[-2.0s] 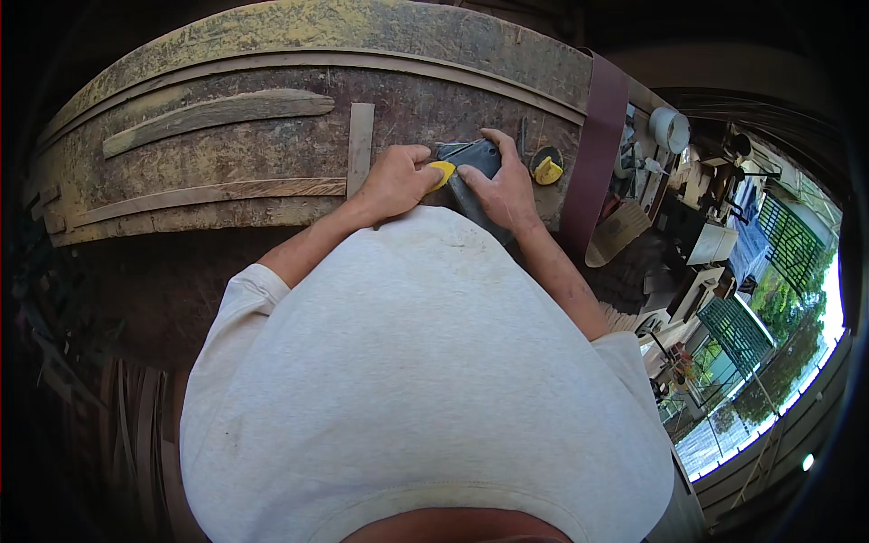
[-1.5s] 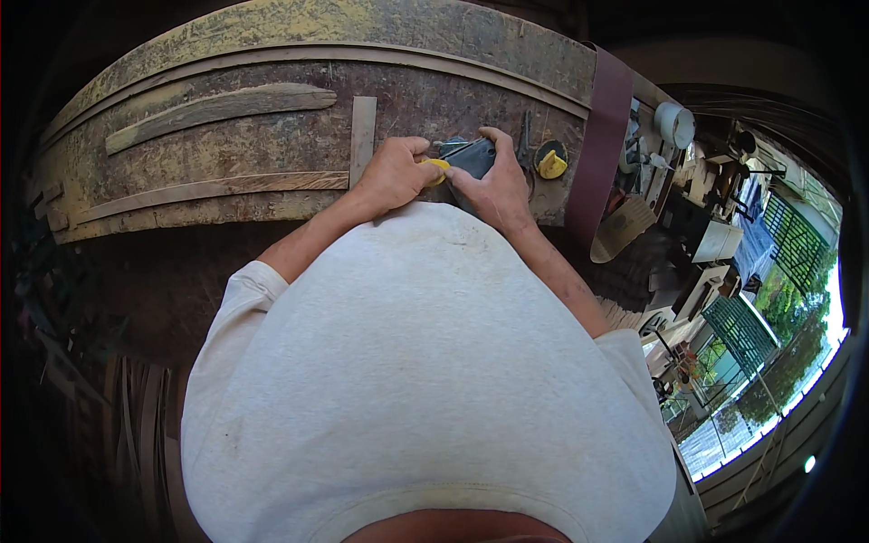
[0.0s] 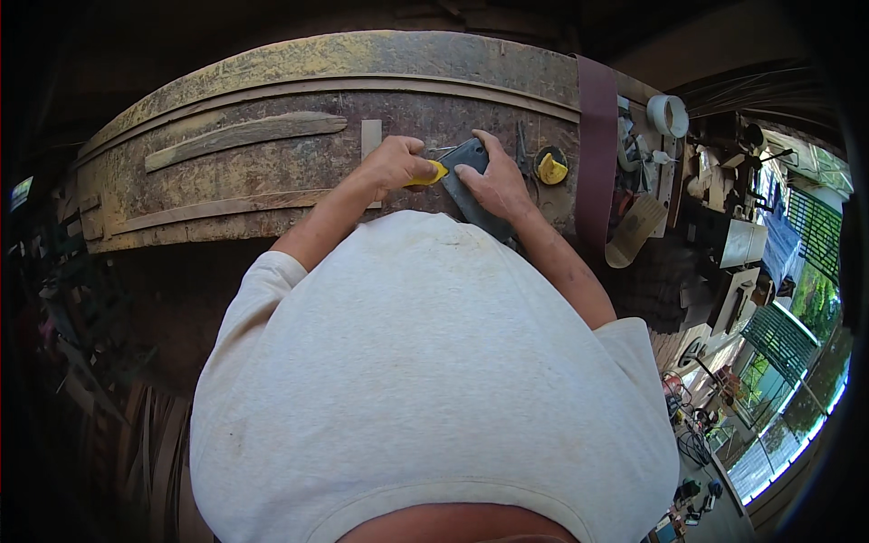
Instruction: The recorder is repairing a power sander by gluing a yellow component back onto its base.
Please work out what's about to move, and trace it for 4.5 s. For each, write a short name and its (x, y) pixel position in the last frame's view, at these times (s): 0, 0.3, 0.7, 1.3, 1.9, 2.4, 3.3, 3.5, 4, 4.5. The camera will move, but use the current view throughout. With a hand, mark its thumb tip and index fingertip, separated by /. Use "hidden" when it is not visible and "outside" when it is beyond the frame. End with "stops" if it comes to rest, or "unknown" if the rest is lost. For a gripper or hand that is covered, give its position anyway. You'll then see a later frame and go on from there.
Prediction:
dark grey power sander: (471, 187) (468, 187) (468, 190) (468, 193) (462, 194) (456, 196) (459, 194) (452, 214) (480, 214) (446, 209)
large curved yellow piece: (429, 172) (427, 173) (424, 173) (414, 168) (413, 164) (404, 164) (398, 178) stops
old metal scissors: (524, 162) (524, 162) (524, 162) (524, 162) (524, 162) (524, 162) (524, 162) (524, 162) (503, 169) (551, 119)
left hand: (434, 170)/(430, 165) (431, 171)/(420, 173) (425, 164)/(410, 168) (415, 141)/(403, 156) (407, 195)/(403, 199) (424, 220)/(421, 225) (539, 262)/(534, 257) (525, 154)/(503, 149) (513, 138)/(498, 131) (559, 77)/(558, 72)

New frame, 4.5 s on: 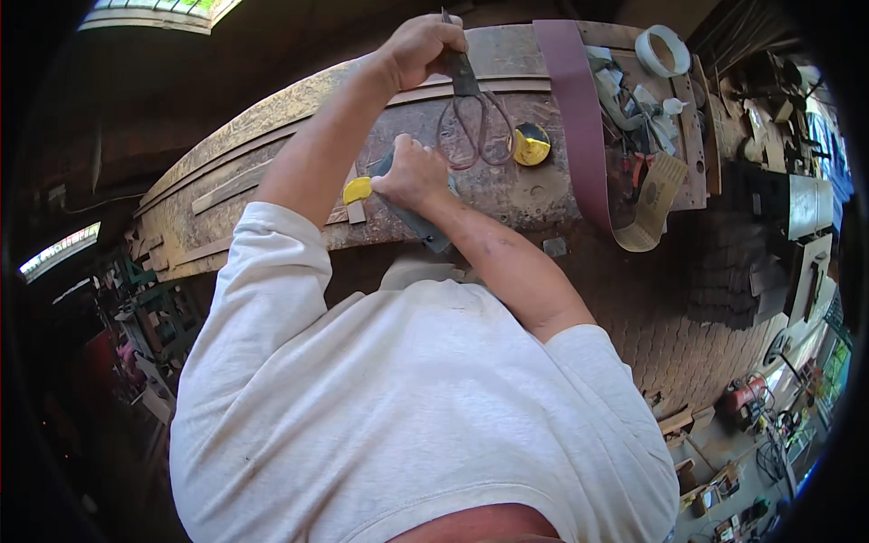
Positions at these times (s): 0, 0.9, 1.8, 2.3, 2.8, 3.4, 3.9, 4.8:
dark grey power sander: (411, 212) (438, 192) (441, 191) (440, 190) (439, 189) (435, 197) (435, 196) (423, 211)
large curved yellow piece: (357, 189) (381, 167) (386, 167) (383, 164) (378, 166) (376, 170) (378, 160) (364, 171)
old metal scissors: (467, 92) (327, 200) (312, 212) (312, 212) (318, 207) (335, 213) (377, 241) (366, 206)
left hand: (461, 46)/(463, 42) (347, 219)/(340, 218) (380, 167)/(370, 177) (378, 161)/(368, 174) (344, 213)/(332, 214) (350, 228)/(347, 226) (418, 258)/(412, 261) (409, 229)/(406, 214)
right hand: (373, 177)/(402, 147) (398, 162)/(433, 133) (407, 153)/(416, 121) (394, 165)/(424, 130) (391, 164)/(424, 131) (393, 167)/(428, 133) (394, 160)/(423, 129) (382, 169)/(406, 141)

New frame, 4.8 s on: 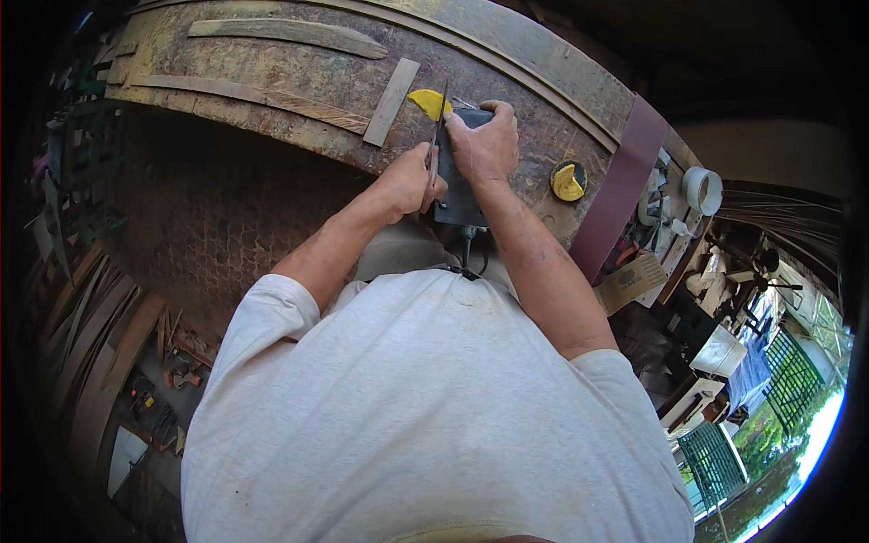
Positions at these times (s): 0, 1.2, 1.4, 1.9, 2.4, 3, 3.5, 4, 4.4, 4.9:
dark grey power sander: (460, 179) (465, 181) (467, 184) (471, 174) (472, 177) (471, 178) (472, 177) (473, 177) (493, 172) (492, 171)
large curved yellow piece: (429, 103) (435, 103) (434, 105) (437, 106) (432, 120) (432, 126) (448, 134) (450, 55) stops
small yellow piece: hidden hidden hidden hidden hidden hidden hidden (443, 138) (472, 132) (466, 127)
old metal scissors: (434, 147) (440, 134) (439, 135) (427, 136) (418, 131) (418, 131) (418, 131) (426, 127) (363, 84) (366, 84)
left hand: (443, 190)/(442, 172) (448, 172)/(440, 162) (446, 163)/(438, 164) (421, 178)/(416, 166) (403, 156)/(412, 134) (394, 150)/(405, 137) (393, 151)/(392, 144) (396, 144)/(403, 132) (358, 105)/(352, 98) (461, 130)/(449, 134)
right hand: (452, 116)/(488, 107) (453, 117)/(487, 108) (451, 117)/(487, 108) (456, 118)/(488, 105) (453, 130)/(499, 101) (448, 134)/(504, 99) (449, 133)/(503, 97) (452, 136)/(504, 98) (474, 133)/(518, 102) (475, 130)/(518, 103)

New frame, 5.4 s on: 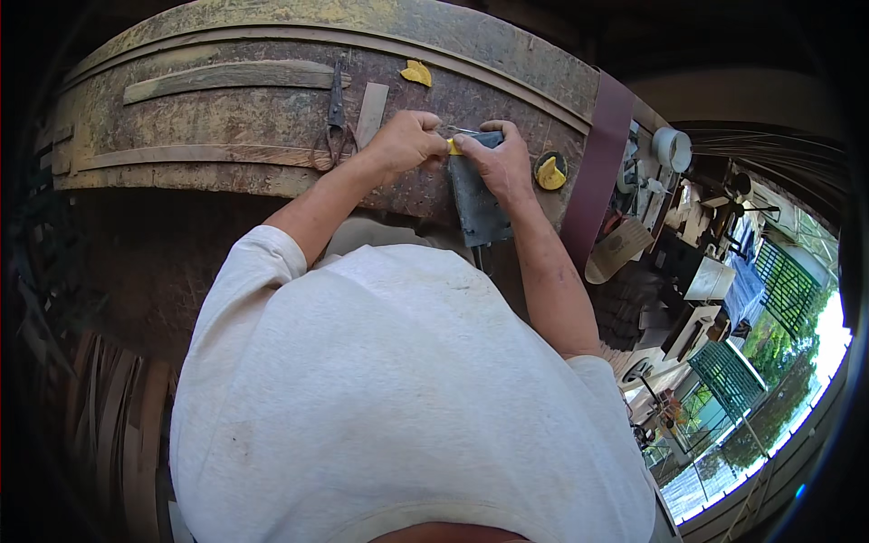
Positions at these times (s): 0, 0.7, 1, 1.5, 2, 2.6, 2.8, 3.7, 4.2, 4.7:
dark grey power sander: (478, 193) (480, 195) (485, 194) (481, 191) (481, 187) (476, 164) (478, 164) (472, 163) (473, 160) (468, 157)
small yellow piece: (454, 147) (455, 144) (462, 142) (459, 144) (462, 153) (459, 166) (459, 164) (447, 157) (448, 159) (440, 161)
left hand: (448, 147)/(437, 148) (450, 149)/(441, 151) (454, 150)/(441, 150) (452, 143)/(439, 146) (434, 161)/(426, 160) (449, 168)/(434, 170) (448, 169)/(433, 169) (435, 168)/(428, 167) (438, 162)/(430, 161) (442, 146)/(434, 152)
right hand: (458, 140)/(486, 130) (467, 149)/(496, 123) (473, 148)/(497, 125) (475, 147)/(501, 118) (474, 155)/(494, 134) (470, 174)/(488, 142) (469, 174)/(489, 144) (457, 160)/(497, 120) (460, 160)/(496, 119) (454, 162)/(490, 116)

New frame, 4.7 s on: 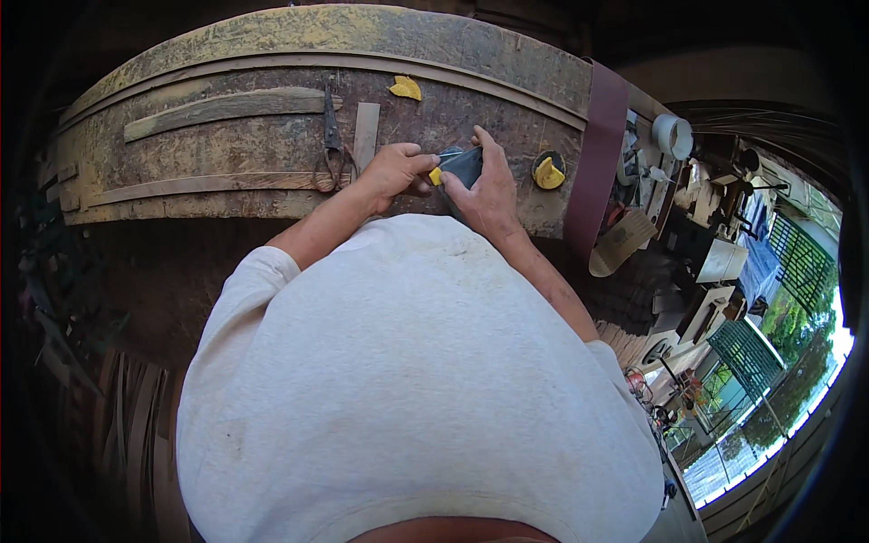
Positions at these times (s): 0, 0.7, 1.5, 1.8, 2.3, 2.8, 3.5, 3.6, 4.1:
dark grey power sander: (462, 171) (463, 179) (462, 184) (463, 184) (457, 181) (454, 178) (466, 193) stops
left hand: (436, 161)/(430, 167) (426, 172)/(418, 173) (435, 178)/(423, 181) (438, 173)/(427, 178) (433, 180)/(421, 174) (423, 175)/(411, 181) (428, 168)/(413, 178) stops
right hand: (449, 177)/(480, 128) (461, 179)/(470, 150) (448, 185)/(456, 171) (450, 183)/(454, 172) (440, 195)/(443, 184) (445, 190)/(457, 147) (453, 175)/(477, 132) (454, 170)/(477, 132) (457, 164)/(470, 133)

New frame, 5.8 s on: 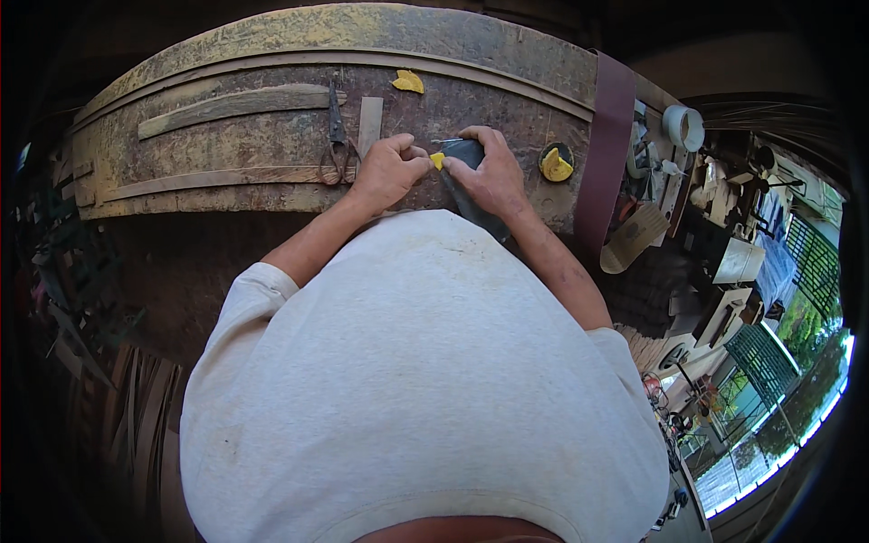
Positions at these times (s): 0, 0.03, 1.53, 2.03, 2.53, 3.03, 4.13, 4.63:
dark grey power sander: (470, 187) (470, 187) (469, 187) (459, 171) (454, 171) (451, 169) hidden (461, 165)
small yellow piece: (437, 160) (439, 160) (437, 164) (414, 158) hidden hidden hidden (392, 142)
left hand: (428, 164)/(419, 167) (427, 161)/(418, 163) (424, 161)/(409, 168) (404, 159)/(394, 161) (438, 171)/(431, 164) (431, 171)/(430, 174) (425, 185)/(426, 183) (405, 174)/(407, 174)
right hand: (451, 163)/(467, 135) (452, 163)/(467, 135) (461, 155)/(466, 133) (461, 168)/(476, 135) (448, 181)/(466, 138) (442, 186)/(460, 138) unknown

